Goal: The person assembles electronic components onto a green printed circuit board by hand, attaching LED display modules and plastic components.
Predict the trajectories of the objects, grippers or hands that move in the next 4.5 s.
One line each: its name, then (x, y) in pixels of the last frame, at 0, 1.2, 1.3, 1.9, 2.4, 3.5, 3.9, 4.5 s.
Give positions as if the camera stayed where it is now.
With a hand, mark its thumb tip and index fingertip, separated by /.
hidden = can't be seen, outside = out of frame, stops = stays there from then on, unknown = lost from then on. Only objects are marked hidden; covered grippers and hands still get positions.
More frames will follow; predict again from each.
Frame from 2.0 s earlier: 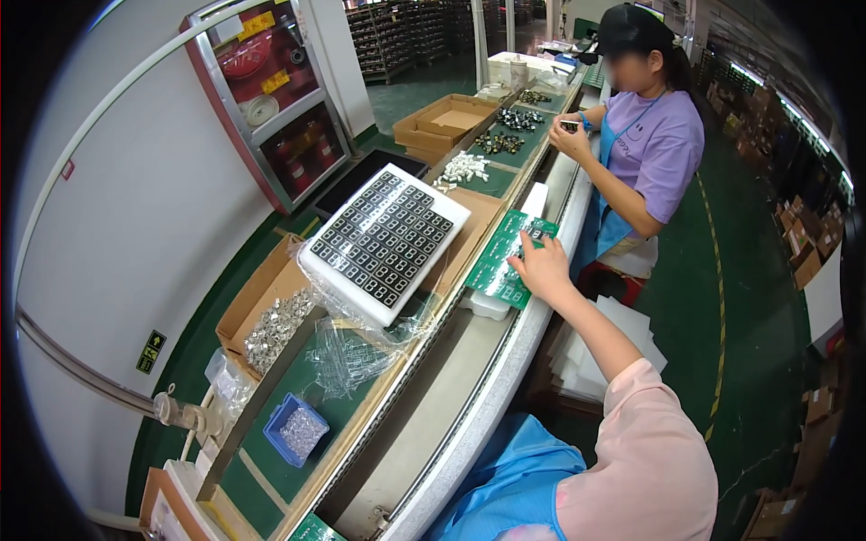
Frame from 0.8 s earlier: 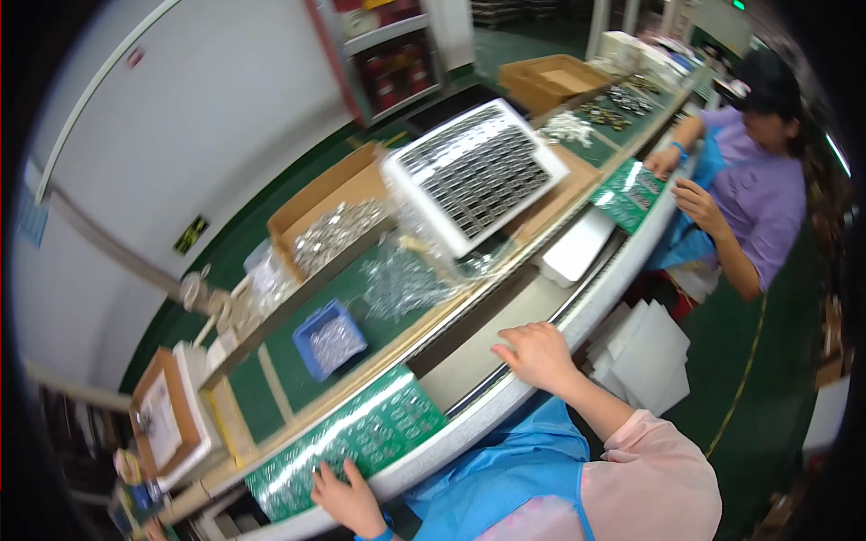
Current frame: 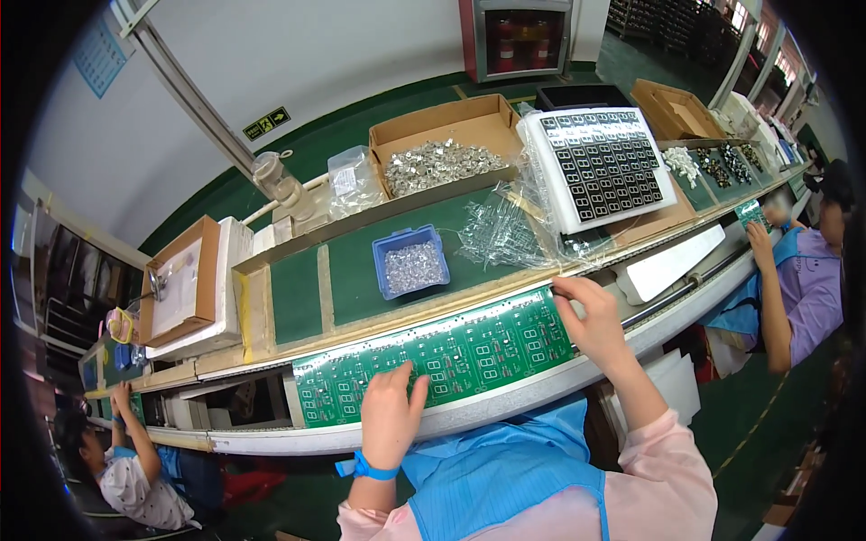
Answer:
small bunch of clear LEDs: hidden hidden hidden hidden hidden (518, 308) (527, 324) (505, 329)
left hand: (420, 380)/(408, 364) (430, 242)/(431, 245) (424, 246)/(426, 249) (397, 248)/(395, 241) (385, 235)/(383, 232) (514, 311)/(518, 301) (520, 323)/(523, 314) (502, 330)/(501, 326)
right hand: (560, 299)/(555, 284) (429, 251)/(427, 251) (419, 255)/(417, 255) (390, 251)/(394, 247) (387, 238)/(390, 235) (527, 308)/(516, 301) (545, 278)/(529, 270) (546, 278)/(535, 276)

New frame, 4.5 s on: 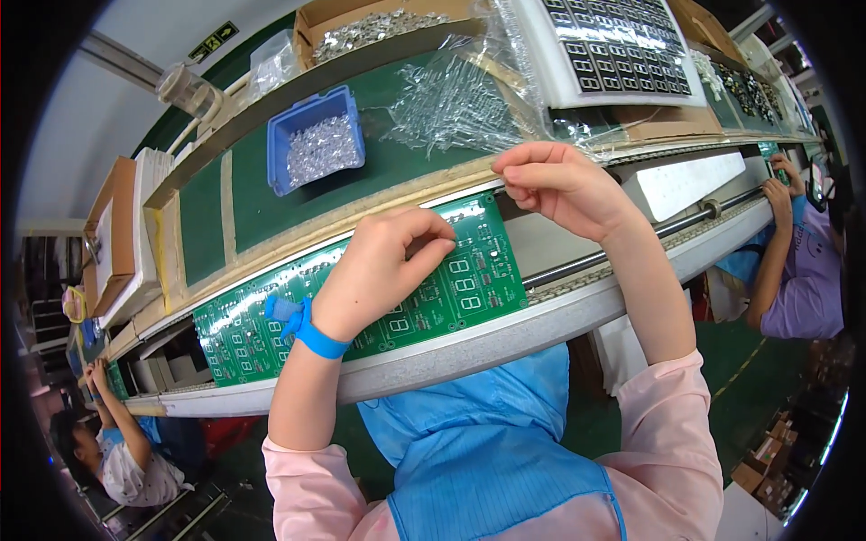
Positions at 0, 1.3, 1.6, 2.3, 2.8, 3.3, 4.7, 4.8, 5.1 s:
small bunch of clear LEDs: hidden (498, 225) (513, 217) (483, 242) (488, 236) (483, 237) hidden hidden hidden
small bunch of clear LEDs: (452, 243) (387, 252) (403, 260) (409, 263) (408, 259) (412, 262) (444, 252) stops
left hand: (446, 246)/(446, 240) (427, 256)/(422, 247) (449, 264)/(452, 239) (445, 260)/(454, 243) (445, 258)/(451, 242) (447, 262)/(453, 248) (435, 258)/(438, 248) stops
right hand: (512, 168)/(496, 165) (495, 222)/(490, 221) (495, 225)/(488, 225) (493, 241)/(485, 236) (496, 235)/(489, 232) (491, 238)/(485, 234) (479, 179)/(460, 176) (476, 179)/(458, 178) (471, 185)/(455, 183)

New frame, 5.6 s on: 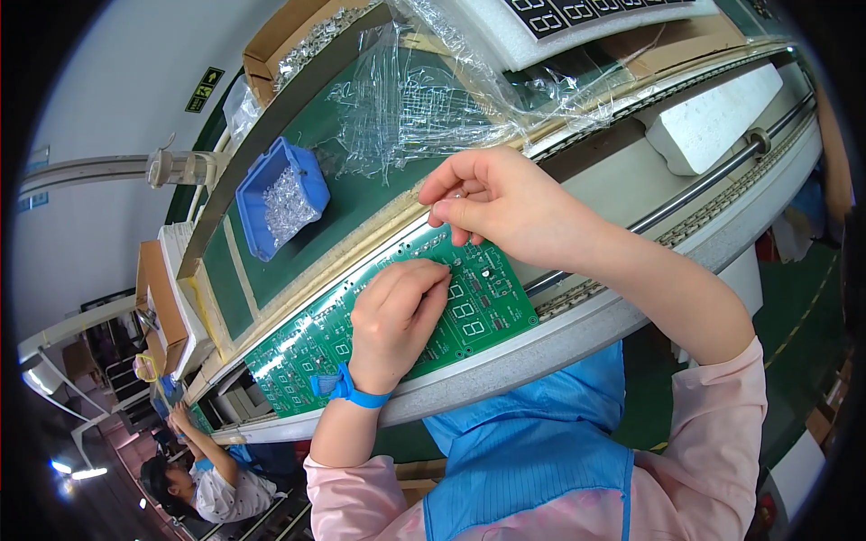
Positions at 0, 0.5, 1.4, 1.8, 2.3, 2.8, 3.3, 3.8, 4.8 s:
left hand: (441, 284)/(442, 273) (440, 283)/(442, 265) (439, 283)/(441, 269) (426, 276)/(430, 265) (428, 273)/(433, 237) (393, 271)/(393, 232) (386, 269)/(391, 235) (430, 295)/(419, 294) (427, 288)/(422, 272)
right hand: (435, 210)/(424, 208) (436, 220)/(425, 219) (431, 225)/(422, 217) (423, 226)/(414, 221) (422, 221)/(417, 217) (424, 212)/(414, 208) (428, 178)/(414, 178) (423, 182)/(424, 185) (428, 202)/(423, 201)

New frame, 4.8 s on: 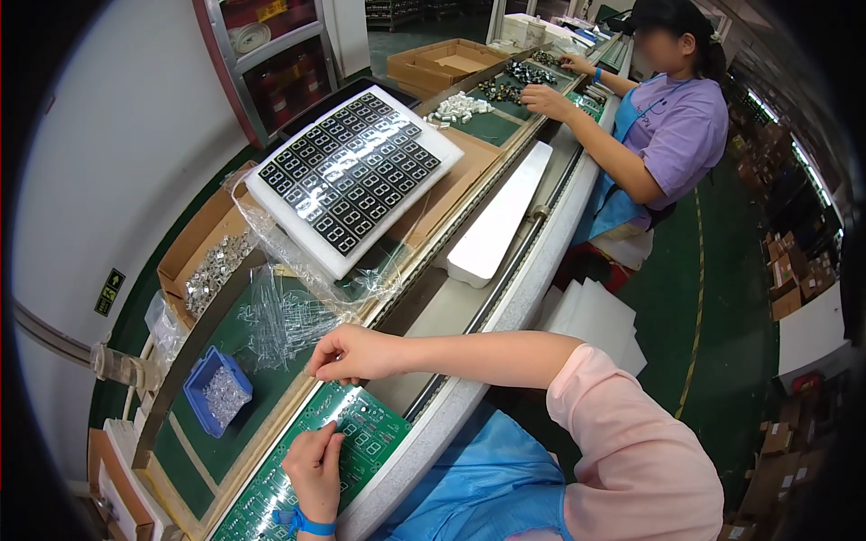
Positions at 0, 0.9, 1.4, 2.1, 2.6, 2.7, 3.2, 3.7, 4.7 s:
right hand: (318, 378)/(315, 380) (315, 384)/(314, 383) (319, 390)/(317, 391) (326, 401)/(324, 402) (328, 391)/(325, 387) (324, 390)/(323, 387) (326, 395)/(325, 392) stops

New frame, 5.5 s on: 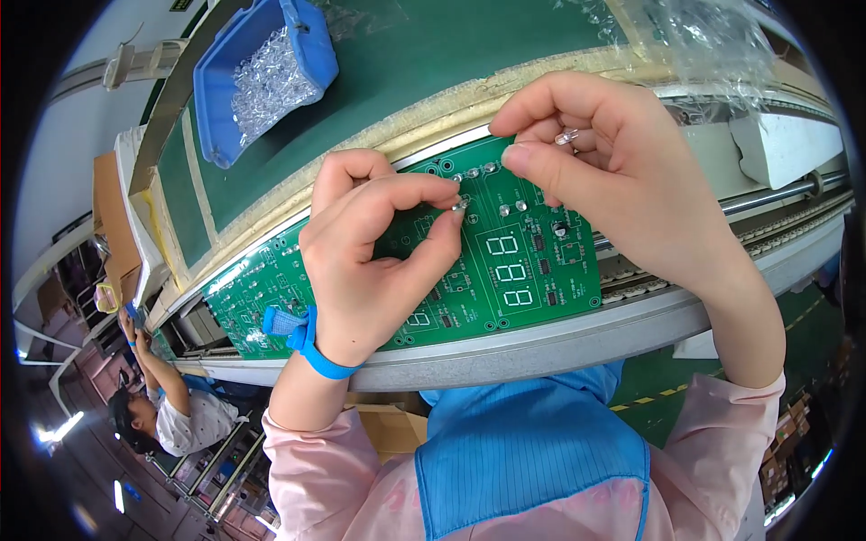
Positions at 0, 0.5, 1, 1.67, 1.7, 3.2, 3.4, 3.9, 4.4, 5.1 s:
green circuit board with printed digit outlines: (474, 246) (474, 246) (474, 246) (474, 246) (474, 246) (474, 246) (474, 246) (474, 246) (480, 249) (523, 236)
green circuit board with printed digit outlines: (260, 298) (260, 298) (260, 298) (260, 298) (260, 298) (260, 298) (260, 298) (260, 298) (278, 303) (287, 292)
small bunch of clear LEDs: (566, 137) (567, 137) (566, 138) (538, 155) (541, 155) (526, 195) (525, 196) hidden hidden (519, 181)
left hand: (443, 217)/(446, 191) (438, 212)/(445, 187) (447, 210)/(457, 186) (422, 237)/(440, 146) (417, 240)/(432, 141) unknown
right hand: (515, 156)/(502, 136) (517, 158)/(502, 134) (514, 160)/(499, 136) (545, 157)/(524, 143) (548, 159)/(525, 143) (560, 197)/(534, 187) (556, 199)/(530, 189) (584, 168)/(558, 150) (591, 135)/(578, 125) (539, 180)/(512, 167)

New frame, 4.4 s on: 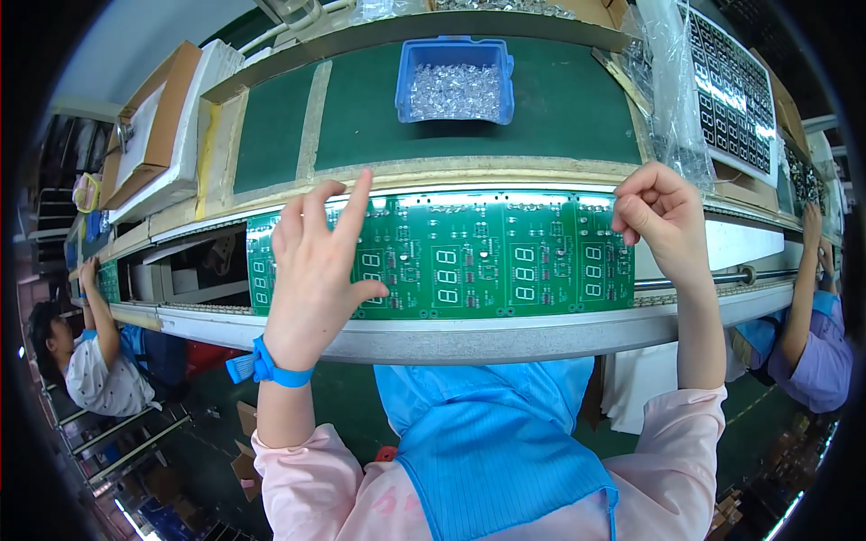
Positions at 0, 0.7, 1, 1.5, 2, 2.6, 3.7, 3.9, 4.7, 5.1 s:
green circuit board with printed digit outlines: (541, 252) (561, 256) stops
small clear LED: hidden hidden (444, 78) (543, 216) (545, 223) (550, 233) (542, 235) (542, 235) (537, 236) (546, 234)
left hand: (365, 293)/(367, 173) (425, 101)/(427, 90) (434, 85)/(435, 76) (522, 223)/(540, 208) (520, 238)/(537, 220) (526, 241)/(542, 229) (521, 241)/(549, 202) (522, 241)/(548, 203) (517, 240)/(537, 212) (526, 242)/(557, 206)
right hand: (618, 200)/(611, 195) (579, 223)/(565, 212) (580, 229)/(569, 221) (576, 242)/(572, 230) (577, 240)/(573, 225) (575, 240)/(573, 226) (576, 238)/(574, 215) (580, 228)/(578, 203) (584, 225)/(593, 209) (584, 219)/(591, 204)

